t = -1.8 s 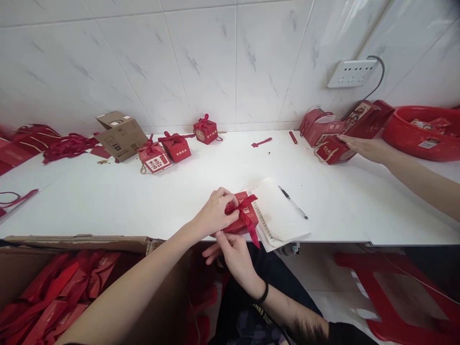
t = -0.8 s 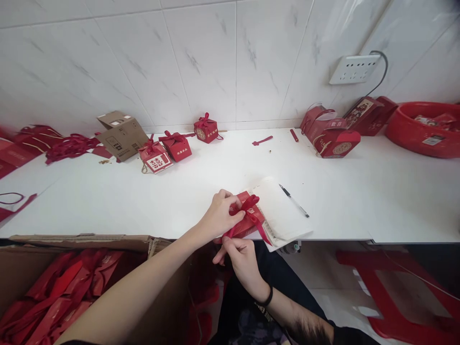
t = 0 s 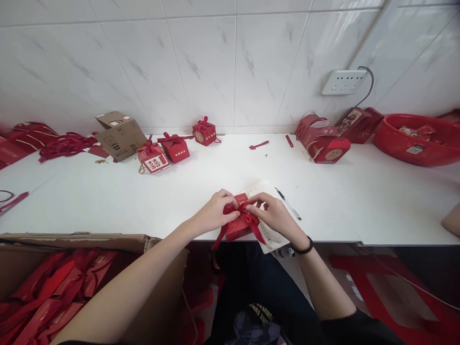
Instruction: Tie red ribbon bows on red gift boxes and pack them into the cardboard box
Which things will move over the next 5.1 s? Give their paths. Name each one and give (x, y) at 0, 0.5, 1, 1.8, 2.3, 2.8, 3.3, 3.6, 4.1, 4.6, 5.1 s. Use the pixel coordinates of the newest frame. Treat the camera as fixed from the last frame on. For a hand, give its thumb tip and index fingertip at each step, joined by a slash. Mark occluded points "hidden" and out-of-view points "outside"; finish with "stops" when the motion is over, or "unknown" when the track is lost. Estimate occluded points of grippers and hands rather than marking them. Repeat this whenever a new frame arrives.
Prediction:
left hand: (239, 212)/(238, 213) (238, 213)/(238, 212) (238, 212)/(238, 212) (237, 214)/(237, 214) (238, 213)/(236, 214) (239, 213)/(238, 212) (239, 212)/(238, 212) (238, 213)/(237, 212) (239, 212)/(237, 212) (227, 210)/(225, 206) (226, 213)/(223, 214)

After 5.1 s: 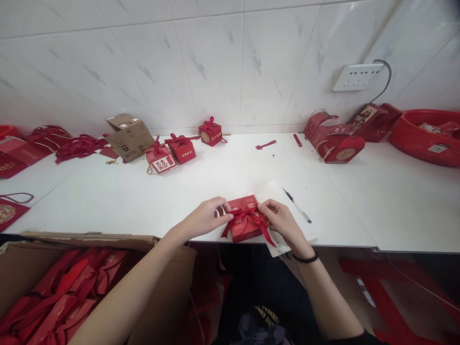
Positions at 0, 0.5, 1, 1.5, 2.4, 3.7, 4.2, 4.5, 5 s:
left hand: (233, 216)/(230, 217) (232, 214)/(230, 215) (235, 211)/(234, 210) (237, 212)/(236, 211) (230, 215)/(233, 215) (231, 202)/(221, 219) (240, 214)/(236, 218) stops
right hand: (257, 203)/(261, 213) (262, 201)/(264, 208) (242, 215)/(239, 218) (243, 214)/(241, 217) (240, 212)/(240, 214) (242, 229)/(239, 227) (233, 237)/(228, 234) (236, 239)/(229, 236) (247, 241)/(240, 244)

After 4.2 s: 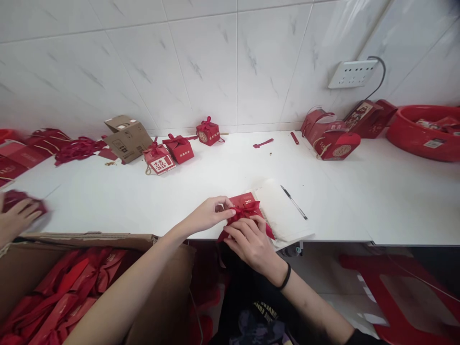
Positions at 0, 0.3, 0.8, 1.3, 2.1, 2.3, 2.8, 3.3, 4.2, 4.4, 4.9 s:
left hand: (236, 211)/(233, 215) (235, 210)/(230, 216) (236, 210)/(230, 217) (233, 208)/(227, 212) (231, 213)/(221, 220) (230, 212)/(219, 220) (244, 214)/(242, 211) (241, 213)/(239, 215) (244, 211)/(241, 214) (245, 213)/(241, 214) (243, 216)/(236, 213)
right hand: (230, 234)/(225, 231) (234, 236)/(227, 233) (244, 237)/(237, 240) (263, 216)/(261, 213) (255, 204)/(263, 218) (255, 204)/(260, 217) (257, 212)/(253, 208) (253, 210)/(254, 210) (256, 210)/(253, 203) (254, 213)/(252, 204) (258, 206)/(255, 205)

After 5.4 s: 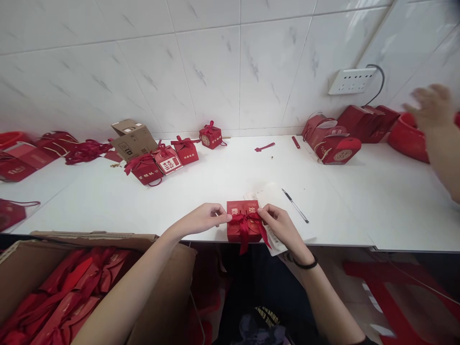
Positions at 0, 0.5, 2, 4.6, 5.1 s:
flat red gift box with ribbon bow: (243, 220) (243, 220) (247, 220) outside hidden
lined paper notebook: (280, 218) (280, 218) (280, 218) hidden (242, 229)
black and clear pen: (295, 206) (295, 206) (295, 206) hidden (253, 242)
left hand: (233, 217)/(226, 223) (232, 205)/(225, 217) (244, 218)/(244, 218) outside (207, 268)/(213, 245)
right hand: (257, 207)/(264, 220) (259, 210)/(265, 223) (233, 256)/(225, 259) unknown

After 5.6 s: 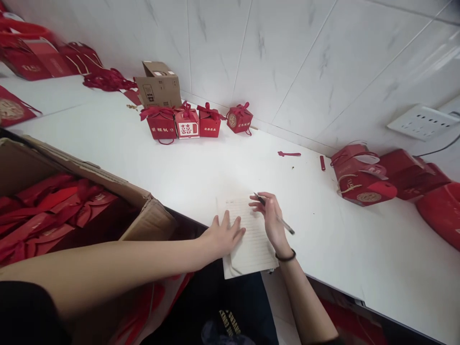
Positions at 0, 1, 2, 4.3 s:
black and clear pen: (275, 214) (261, 199) (270, 199) (252, 207)
red gift box with white label: (188, 122) (188, 122) (188, 122) outside
left hand: (230, 238)/(244, 231) (231, 250)/(245, 237) (225, 208)/(225, 196) outside
right hand: (268, 199)/(257, 198) (240, 197)/(250, 205) (249, 189)/(254, 202) (246, 203)/(249, 210)

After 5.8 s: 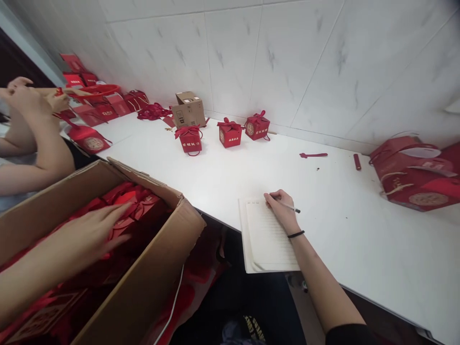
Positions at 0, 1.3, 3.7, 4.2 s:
dark red gift box with cord handle: (190, 140) (190, 140) outside outside
left hand: (128, 237)/(138, 209) (240, 233)/(256, 221) outside outside
right hand: (265, 194)/(270, 198) (269, 197)/(277, 205) unknown

